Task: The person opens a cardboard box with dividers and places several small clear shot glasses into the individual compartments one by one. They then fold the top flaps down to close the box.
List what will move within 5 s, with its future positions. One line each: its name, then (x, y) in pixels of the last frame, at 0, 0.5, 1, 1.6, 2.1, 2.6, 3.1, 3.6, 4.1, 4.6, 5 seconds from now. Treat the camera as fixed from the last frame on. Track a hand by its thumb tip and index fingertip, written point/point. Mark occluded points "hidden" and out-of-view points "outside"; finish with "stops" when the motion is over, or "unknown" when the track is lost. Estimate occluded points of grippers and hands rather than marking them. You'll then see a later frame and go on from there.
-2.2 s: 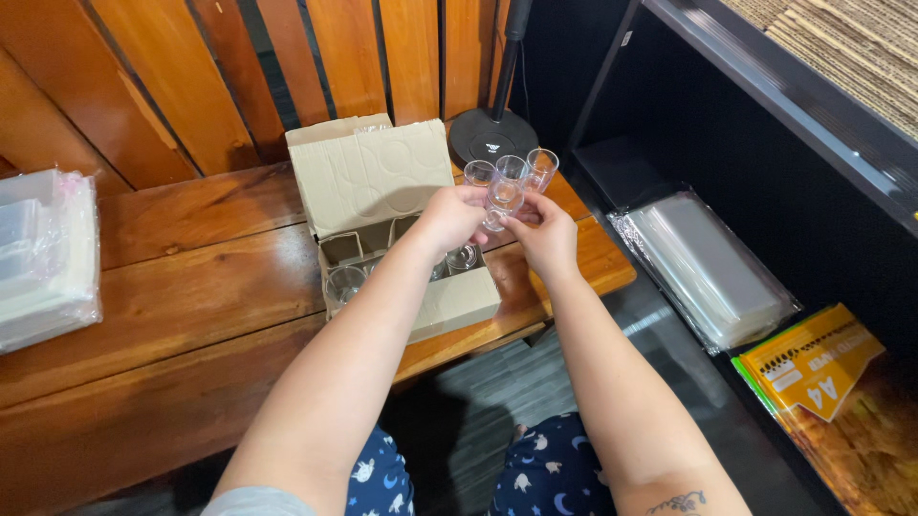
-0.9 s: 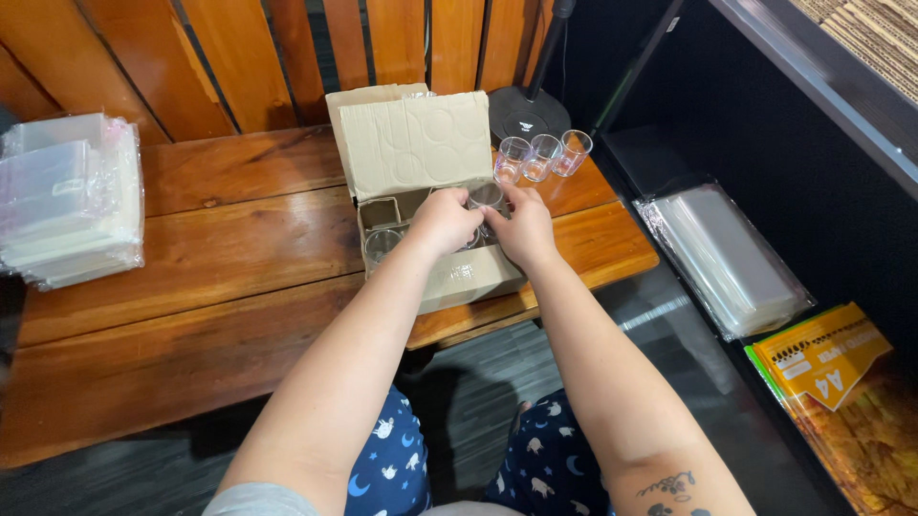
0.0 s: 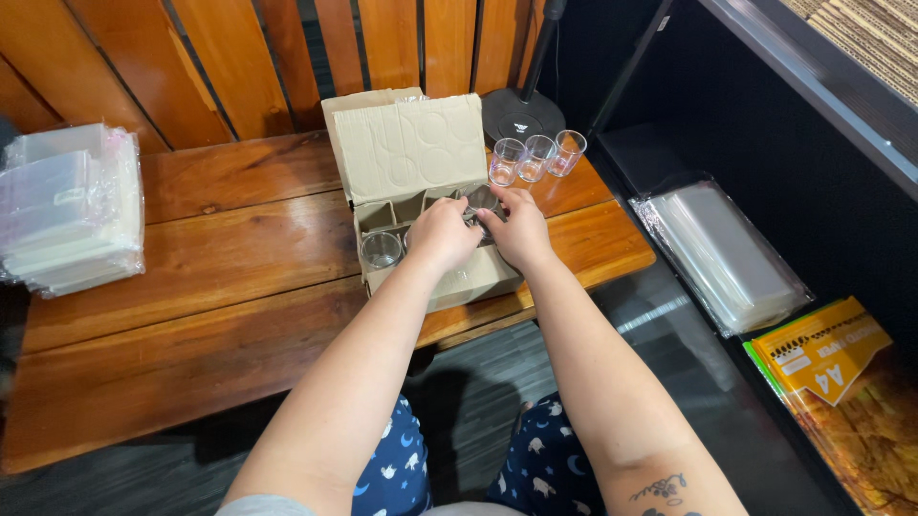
clear shot glass: (565, 153) (565, 153) (565, 153) (569, 148) (584, 170) (567, 201) (477, 203) (458, 203) (442, 204) stops
left hand: (477, 221)/(463, 201) (499, 209)/(496, 193) (585, 212)/(569, 198) (590, 200)/(557, 156) (586, 184)/(583, 182) (575, 245)/(552, 209) (476, 241)/(460, 214) (442, 234)/(430, 209) (443, 228)/(424, 199) (437, 224)/(423, 202) (424, 221)/(425, 206)
right hand: (482, 213)/(493, 188) (504, 211)/(501, 193) (584, 187)/(594, 175) (551, 171)/(568, 144) (567, 189)/(591, 168) (546, 220)/(581, 191) (469, 230)/(492, 190) (468, 224)/(462, 181) (451, 211)/(433, 198) (445, 228)/(422, 197) (459, 215)/(435, 213)

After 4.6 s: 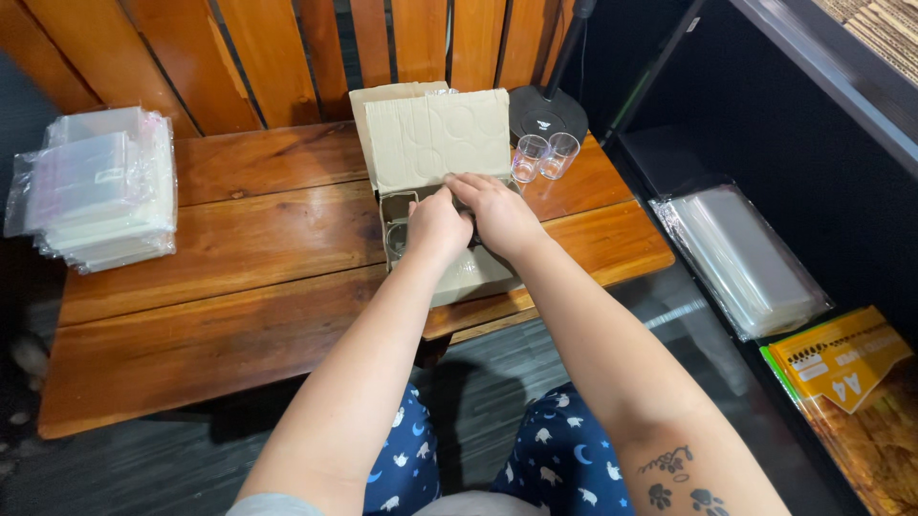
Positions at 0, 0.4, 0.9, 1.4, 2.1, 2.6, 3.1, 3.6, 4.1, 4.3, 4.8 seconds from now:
left hand: (464, 215)/(450, 193) (451, 211)/(452, 197) (453, 213)/(446, 198) (457, 212)/(454, 208) (462, 206)/(455, 204) (468, 206)/(456, 205) (470, 205)/(458, 207) (471, 207)/(459, 209) (472, 211)/(459, 208) (473, 210)/(461, 200) (576, 187)/(573, 182)
right hand: (471, 218)/(451, 188) (485, 207)/(461, 204) (518, 206)/(515, 182) (516, 208)/(515, 183) (516, 206)/(517, 182) (519, 206)/(517, 181) (520, 206)/(519, 181) (520, 206)/(520, 181) (524, 207)/(521, 187) (529, 208)/(522, 186) (586, 189)/(588, 178)

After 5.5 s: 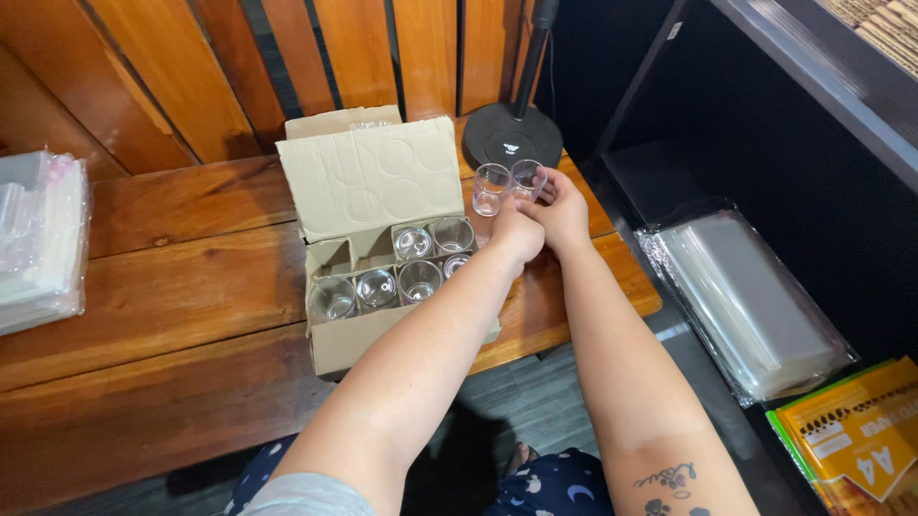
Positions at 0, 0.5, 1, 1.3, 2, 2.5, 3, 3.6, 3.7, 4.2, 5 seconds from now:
clear shot glass: (526, 182) (545, 201) (514, 218) (419, 237) (365, 251) (364, 249) (367, 255) stops
left hand: (518, 190)/(525, 200) (553, 231)/(540, 215) (502, 277)/(493, 232) (409, 293)/(396, 229) (368, 292)/(354, 244) (374, 291)/(351, 257) (371, 291)/(345, 251) stops
right hand: (513, 204)/(540, 167) (527, 217)/(558, 183) (494, 237)/(538, 193) (410, 254)/(457, 201) (357, 269)/(390, 221) (366, 269)/(386, 225) (372, 266)/(382, 232) (373, 266)/(380, 236) (373, 266)/(379, 238) (373, 264)/(377, 248) (371, 266)/(374, 258)

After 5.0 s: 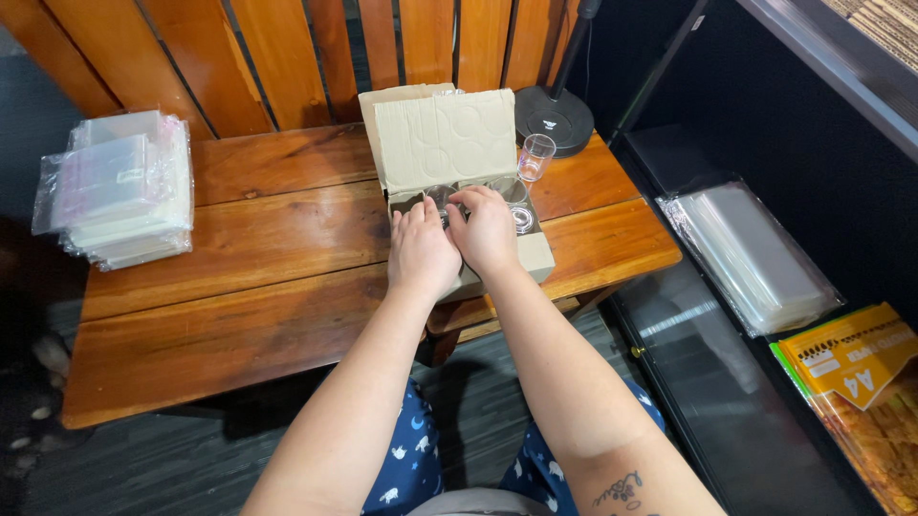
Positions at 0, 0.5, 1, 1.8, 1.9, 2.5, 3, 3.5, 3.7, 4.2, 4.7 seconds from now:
clear shot glass: (535, 158) (535, 158) (535, 158) (535, 158) (535, 158) (540, 150) (565, 155) (531, 157) (493, 168) (437, 190) (424, 195)
left hand: (451, 231)/(427, 200) (451, 231)/(428, 200) (452, 231)/(428, 201) (519, 191)/(519, 173) (538, 183)/(539, 169) (563, 152)/(525, 139) (573, 167)/(548, 141) (522, 178)/(514, 143) (475, 192)/(468, 157) (413, 221)/(406, 192) (399, 231)/(395, 207)
right hand: (450, 208)/(451, 202) (450, 209)/(452, 203) (451, 209)/(450, 205) (534, 164)/(536, 159) (554, 163)/(558, 156) (546, 156)/(547, 146) (573, 173)/(574, 150) (518, 178)/(548, 145) (476, 196)/(506, 157) (431, 220)/(437, 170) (433, 210)/(407, 189)

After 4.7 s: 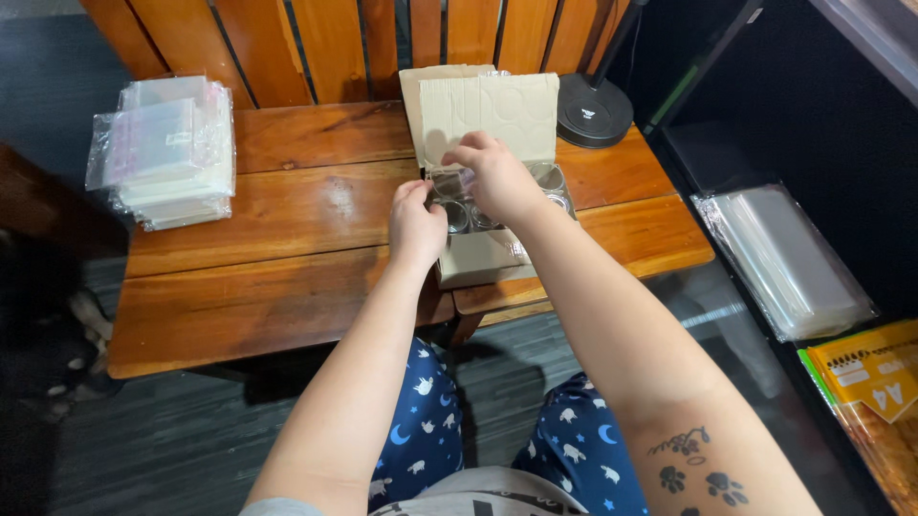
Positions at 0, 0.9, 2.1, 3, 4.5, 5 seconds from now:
clear shot glass: (462, 173) (444, 177) (440, 189) stops
left hand: (435, 208)/(432, 184) (429, 204)/(425, 185) (432, 196)/(429, 190) (432, 183)/(424, 190) (441, 205)/(445, 180) (442, 192)/(445, 176)
right hand: (471, 189)/(448, 166) (450, 183)/(435, 188) (435, 197)/(431, 184) (467, 191)/(459, 185) (464, 198)/(461, 202) (468, 195)/(467, 193)

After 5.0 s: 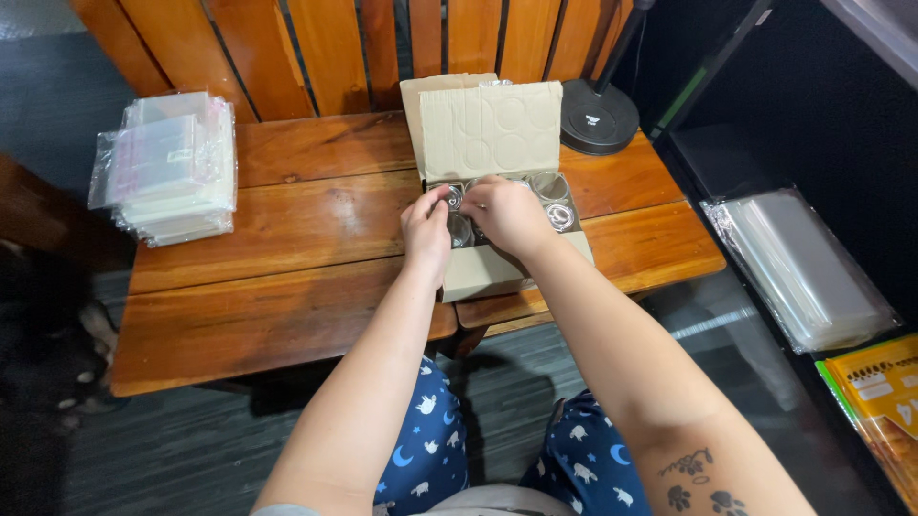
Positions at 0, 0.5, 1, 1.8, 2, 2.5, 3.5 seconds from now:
cardboard box with dividers: (506, 225) (506, 226) (502, 228) (508, 235) (510, 236) (502, 236) (351, 269)
left hand: (444, 204)/(447, 187) (445, 205)/(433, 172) (443, 204)/(438, 177) (445, 194)/(449, 193) (465, 226)/(445, 204) (451, 246)/(421, 226) (327, 314)/(299, 282)
right hand: (470, 206)/(470, 204) (462, 229)/(464, 197) (549, 211)/(560, 181) (579, 199)/(580, 169) (606, 205)/(593, 179) (575, 232)/(574, 215) (409, 325)/(418, 263)

